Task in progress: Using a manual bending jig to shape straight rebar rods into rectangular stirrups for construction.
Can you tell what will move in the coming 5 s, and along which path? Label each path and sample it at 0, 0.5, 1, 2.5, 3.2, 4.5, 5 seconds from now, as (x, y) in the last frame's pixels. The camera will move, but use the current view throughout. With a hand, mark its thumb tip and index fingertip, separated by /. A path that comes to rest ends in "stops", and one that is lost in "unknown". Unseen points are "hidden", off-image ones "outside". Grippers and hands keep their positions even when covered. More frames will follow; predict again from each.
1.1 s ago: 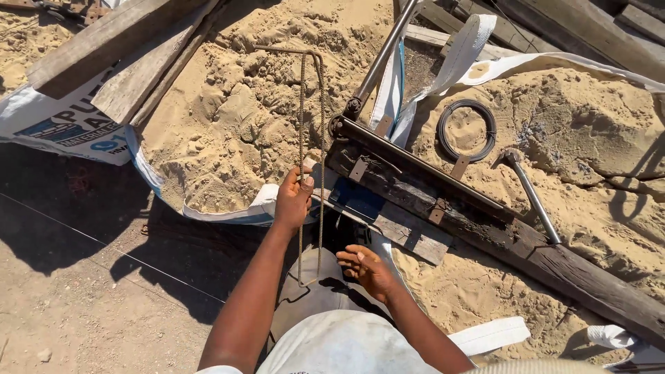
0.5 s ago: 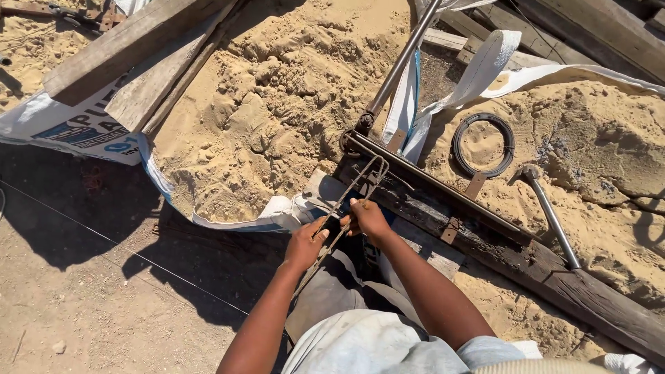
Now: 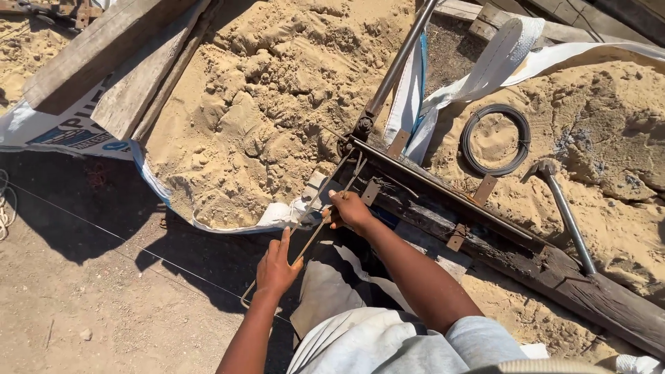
bent rebar stirrup: (311, 226) (311, 222) (324, 223) (320, 221) (324, 226) (327, 230) (315, 237)
steel lever handle of the bending jig: (398, 62) (398, 62) (398, 62) (398, 62) (398, 62) (283, 65) (241, 134)
left hand: (301, 260)/(286, 229) (299, 265)/(287, 232) (310, 274)/(295, 243) (304, 271)/(292, 240) (316, 276)/(300, 245) (270, 30)/(258, 24) (196, 105)/(184, 110)
right hand: (330, 191)/(332, 204) (331, 204)/(324, 196) (332, 213)/(334, 204) (329, 209)/(322, 201) (336, 209)/(321, 200) (340, 221)/(324, 209) (335, 213)/(322, 207)

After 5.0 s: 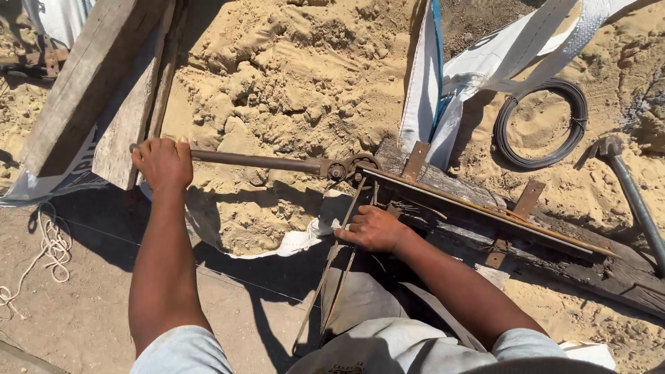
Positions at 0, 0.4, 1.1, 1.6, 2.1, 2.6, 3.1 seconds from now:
bent rebar stirrup: (336, 265) (332, 276) (303, 253) (294, 191) outside outside (243, 338)
steel lever handle of the bending jig: (239, 160) (279, 230) (252, 186) (267, 176) (288, 163) (318, 144) (318, 144)
left hand: (185, 139)/(175, 144) (240, 270)/(230, 269) (199, 200)/(188, 190) (510, 348)/(545, 262) outside outside (249, 337)/(243, 326)
right hand: (353, 234)/(338, 230) (359, 230)/(339, 218) (311, 240)/(306, 221) (318, 258)/(313, 231) outside outside outside/(394, 361)

